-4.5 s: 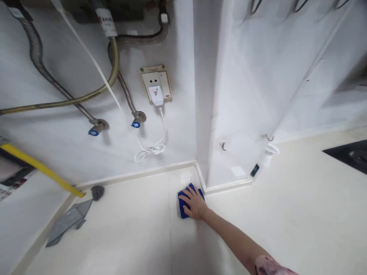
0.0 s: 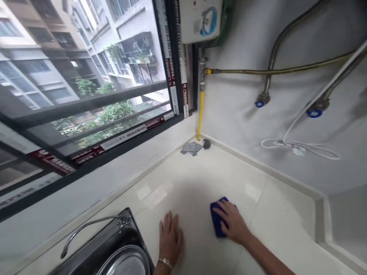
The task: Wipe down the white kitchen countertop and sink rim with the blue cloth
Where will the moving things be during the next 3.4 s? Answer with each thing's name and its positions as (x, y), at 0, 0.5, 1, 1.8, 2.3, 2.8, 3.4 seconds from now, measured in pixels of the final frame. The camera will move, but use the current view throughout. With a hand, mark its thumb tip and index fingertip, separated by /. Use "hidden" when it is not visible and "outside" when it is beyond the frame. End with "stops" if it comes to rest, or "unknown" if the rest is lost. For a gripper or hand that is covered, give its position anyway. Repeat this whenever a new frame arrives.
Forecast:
blue cleaning cloth: (222, 216) (207, 176) (157, 204) outside (240, 225) outside outside
left hand: (175, 228)/(175, 215) (160, 241)/(148, 238) (154, 248)/(147, 240) (166, 235)/(159, 224) (171, 230)/(164, 220) (205, 225)/(196, 209) (223, 222)/(212, 206)
right hand: (224, 223)/(214, 209) (201, 174)/(204, 167) (150, 214)/(145, 203) outside/(310, 272) (230, 227)/(233, 211) outside outside

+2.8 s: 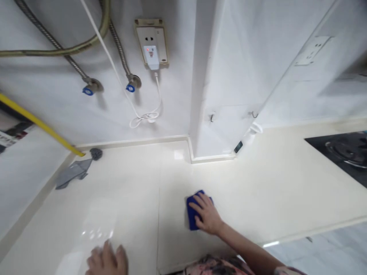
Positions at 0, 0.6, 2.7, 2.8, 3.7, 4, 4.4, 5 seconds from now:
blue cleaning cloth: (198, 209) (219, 170) (215, 170) (215, 170) (223, 162) (211, 163) (181, 180) (175, 186)
left hand: (118, 247)/(107, 242) (136, 223)/(127, 218) (135, 223)/(126, 217) (135, 223)/(126, 217) (134, 224)/(126, 218) (135, 225)/(127, 218) (135, 227)/(127, 220) (137, 230)/(129, 221)
right hand: (197, 218)/(190, 204) (214, 164)/(221, 161) (210, 173)/(214, 163) (211, 175)/(213, 164) (220, 159)/(226, 154) (209, 162)/(213, 157) (182, 185)/(178, 175) (175, 184)/(169, 178)

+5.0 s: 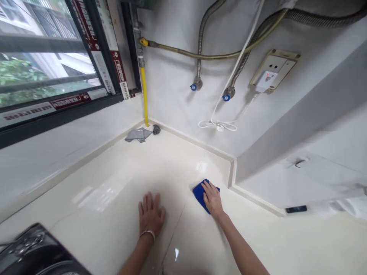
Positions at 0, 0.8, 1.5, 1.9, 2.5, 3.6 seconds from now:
blue cleaning cloth: (205, 195) (204, 200) (200, 202) (199, 202) (199, 204) (195, 198)
right hand: (206, 193)/(203, 184) (207, 191)/(210, 192) (202, 211)/(198, 212) (200, 193)/(198, 183) (200, 196)/(196, 186) (198, 197)/(194, 190)

